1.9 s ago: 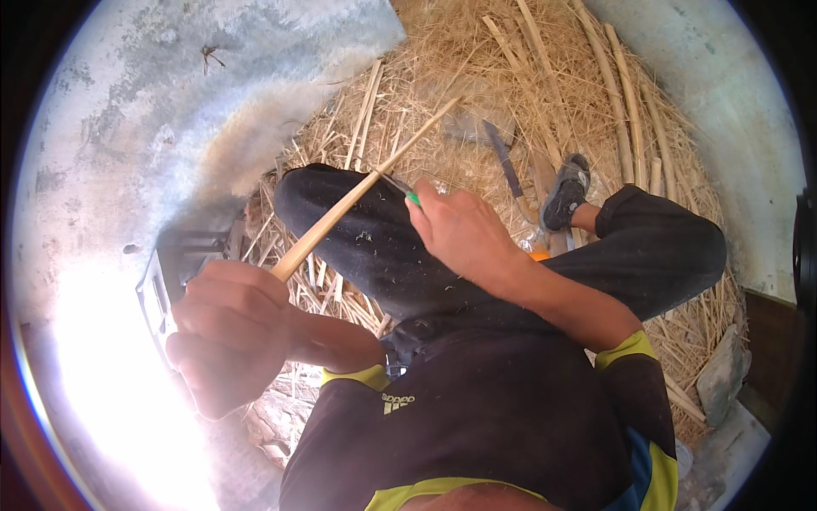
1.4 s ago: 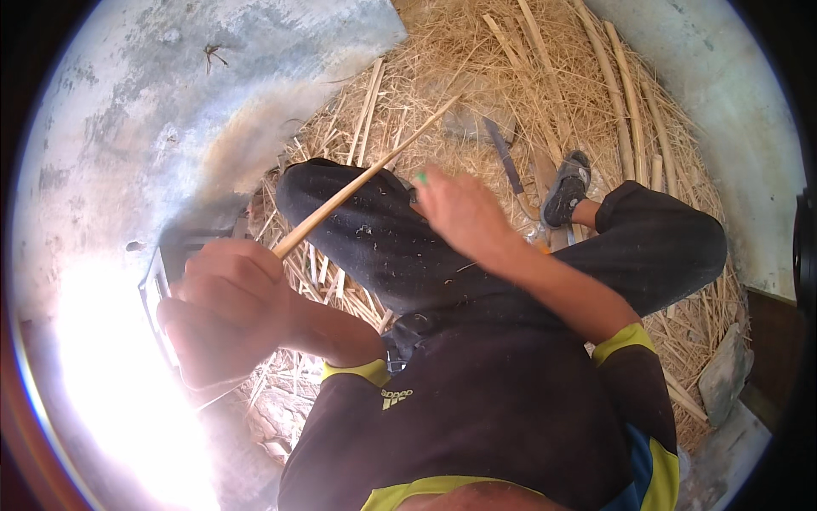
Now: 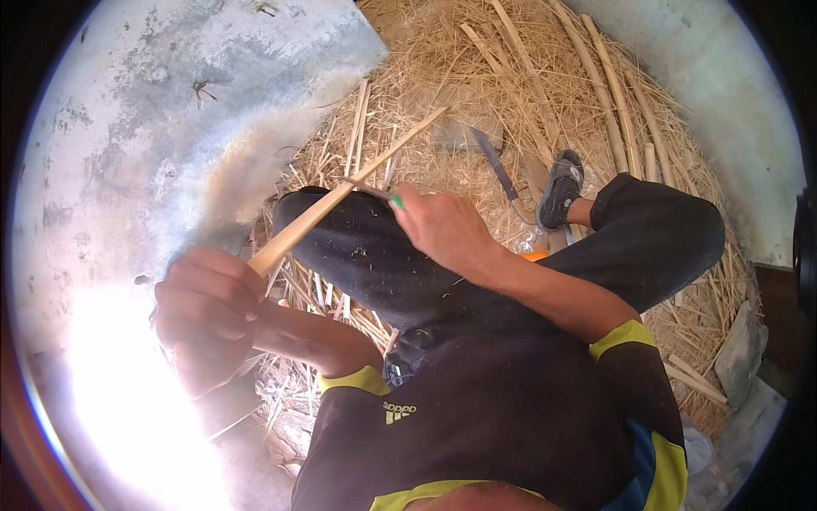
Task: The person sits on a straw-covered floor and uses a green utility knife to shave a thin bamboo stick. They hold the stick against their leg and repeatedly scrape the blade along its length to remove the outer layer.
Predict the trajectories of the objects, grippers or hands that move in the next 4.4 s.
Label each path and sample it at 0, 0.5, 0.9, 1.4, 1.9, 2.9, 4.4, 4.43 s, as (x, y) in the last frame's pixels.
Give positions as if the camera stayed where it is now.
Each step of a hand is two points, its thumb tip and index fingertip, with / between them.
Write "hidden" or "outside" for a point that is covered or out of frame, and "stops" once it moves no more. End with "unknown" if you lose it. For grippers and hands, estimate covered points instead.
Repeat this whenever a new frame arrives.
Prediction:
thin bamboo stick: (345, 189) (338, 203) (347, 197) (340, 176) (337, 170) (337, 173) (346, 179) (346, 176)
green utility knife: (393, 199) (411, 174) (452, 152) (402, 173) (424, 151) (410, 163) (382, 197) (379, 202)
left hand: (199, 335)/(215, 330) (191, 322)/(213, 328) (196, 327)/(219, 329) (170, 293)/(194, 315) (148, 284)/(189, 315) (150, 281)/(192, 312) (143, 318)/(203, 315) (143, 320)/(203, 316)
right hand: (403, 204)/(417, 200) (427, 181)/(435, 177) (449, 164)/(457, 160) (415, 183)/(424, 174) (419, 166)/(430, 163) (422, 168)/(430, 162) (392, 213)/(404, 204) (387, 219)/(398, 210)

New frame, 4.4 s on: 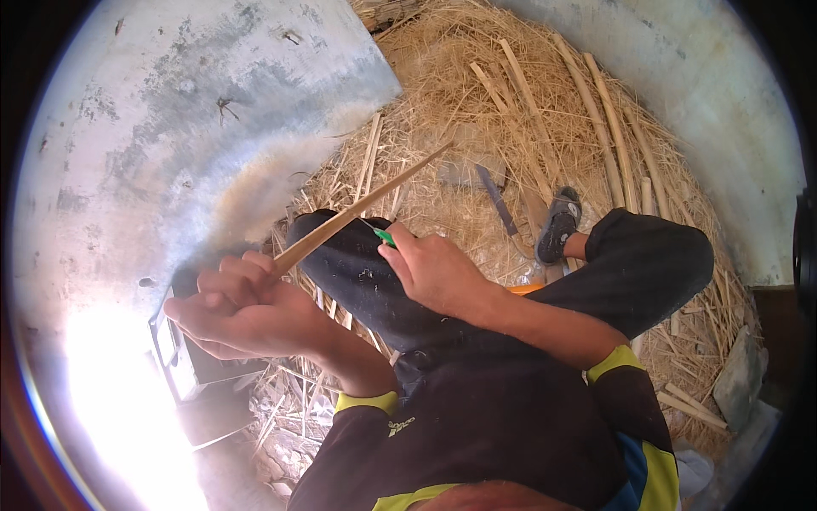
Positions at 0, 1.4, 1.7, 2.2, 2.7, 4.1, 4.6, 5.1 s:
thin bamboo stick: (359, 207) (352, 211) (352, 212) (352, 213) (356, 213) (358, 203) (369, 191) (455, 162)
green utility knife: (383, 235) (385, 225) (395, 213) (407, 207) (430, 195) (406, 202) (372, 206) (358, 190)
left hand: (164, 311)/(222, 316) (165, 313)/(222, 328) (164, 310)/(219, 324) (164, 316)/(220, 325) (160, 301)/(218, 323) (175, 311)/(217, 324) (154, 302)/(197, 294) (229, 214)/(242, 200)
right hand: (390, 250)/(401, 243) (392, 240)/(402, 229) (402, 227)/(410, 217) (408, 220)/(421, 214) (428, 202)/(437, 194) (403, 212)/(416, 209) (374, 218)/(381, 215) (366, 204)/(373, 196)

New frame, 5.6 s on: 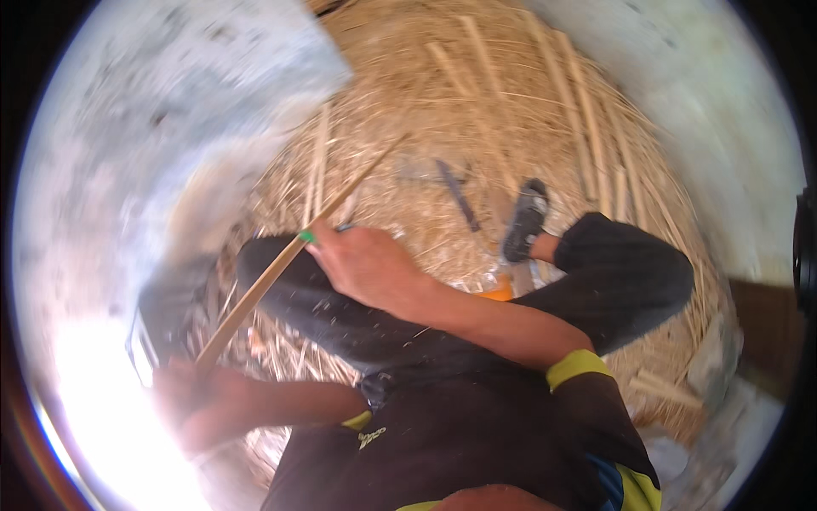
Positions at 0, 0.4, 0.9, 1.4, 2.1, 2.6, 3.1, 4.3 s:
thin bamboo stick: (296, 247) (255, 287) (255, 298) (257, 279) (259, 259) (268, 261) (264, 270) (274, 255)
green utility knife: (306, 236) (339, 253) (321, 271) (335, 245) (344, 222) (379, 189) (371, 233) (341, 228)
left hand: (143, 419)/(169, 405) (135, 419)/(169, 421) (141, 423)/(173, 427) (124, 408)/(166, 419) (115, 395)/(154, 409) (125, 397)/(160, 418) (143, 406)/(163, 420) (140, 383)/(151, 392)
right hand: (318, 253)/(332, 241) (340, 263)/(351, 253) (324, 285)/(338, 270) (337, 256)/(349, 245) (358, 240)/(361, 231) (384, 210)/(388, 199) (375, 241)/(387, 235) (348, 235)/(359, 227)

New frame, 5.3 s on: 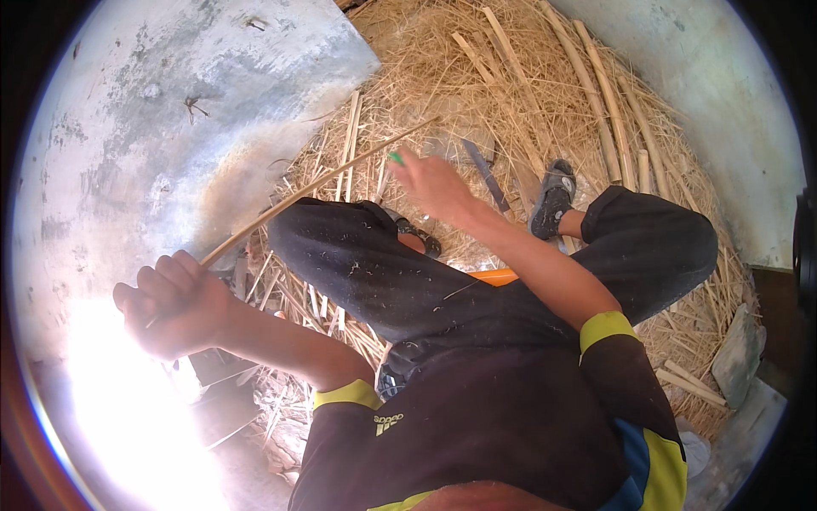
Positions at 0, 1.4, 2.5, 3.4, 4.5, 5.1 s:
thin bamboo stick: (314, 185) (306, 180) (303, 198) (292, 210) (288, 200) (292, 197)
green utility knife: (396, 157) (399, 169) (360, 196) (355, 198) (372, 171) (375, 167)
left hand: (137, 297)/(153, 319) (126, 285)/(152, 309) (127, 322)/(175, 337) (117, 308)/(168, 322) (121, 297)/(164, 316) (119, 297)/(161, 319)
right hand: (397, 167)/(405, 162) (398, 183)/(407, 181) (361, 210)/(375, 203) (362, 204)/(376, 198) (378, 184)/(389, 180) (385, 176)/(392, 169)

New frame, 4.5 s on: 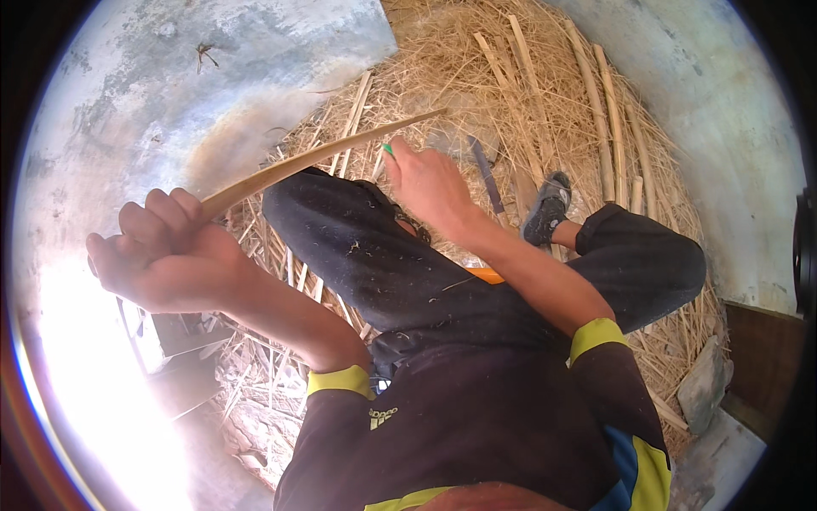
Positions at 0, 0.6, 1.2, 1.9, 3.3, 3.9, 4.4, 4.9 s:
thin bamboo stick: (317, 155) (320, 152) (326, 145) (331, 146) (321, 138) (280, 99) (302, 64) (297, 89)
green utility knife: (387, 149) (388, 147) (412, 133) (421, 135) hidden (447, 143) (448, 146) hidden
left hand: (97, 239)/(145, 271) (94, 240)/(140, 274) (91, 229)/(141, 268) (89, 239)/(143, 262) (97, 211)/(121, 238) unknown
right hand: (391, 164)/(401, 162) (398, 158)/(403, 153) (433, 146)/(432, 142) (418, 142)/(430, 144) (464, 146)/(466, 150) (449, 153)/(454, 150) (449, 150)/(456, 147) (466, 168)/(469, 172)

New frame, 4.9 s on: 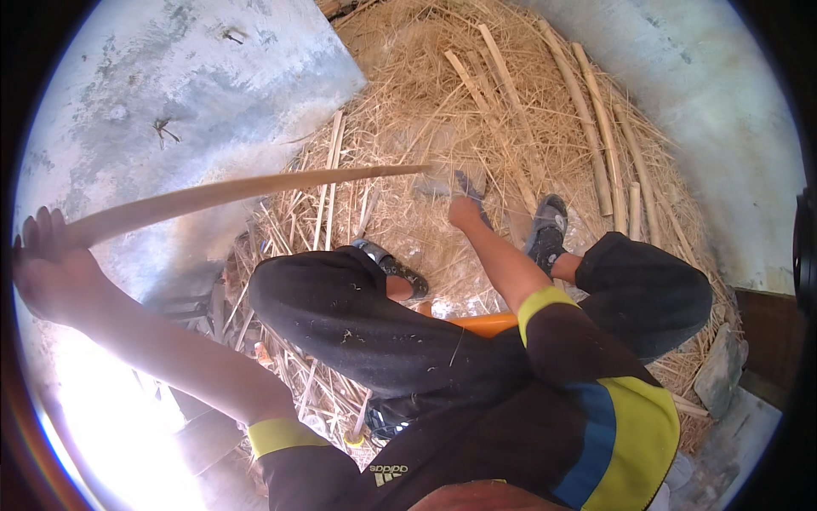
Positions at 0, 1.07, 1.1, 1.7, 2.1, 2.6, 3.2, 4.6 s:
thin bamboo stick: (249, 188) (345, 438) (348, 442) (358, 428) (354, 402) (342, 411) (341, 418) (335, 392)
green utility knife: hidden (366, 400) (364, 408) (373, 368) (392, 345) (346, 399) (364, 390) (405, 287)
right hand: (451, 206)/(454, 208) (379, 421)/(397, 403) (379, 422)/(397, 405) (392, 382)/(412, 364) (395, 375)/(416, 361) (372, 406)/(388, 391) (386, 393)/(404, 384) (403, 312)/(417, 297)

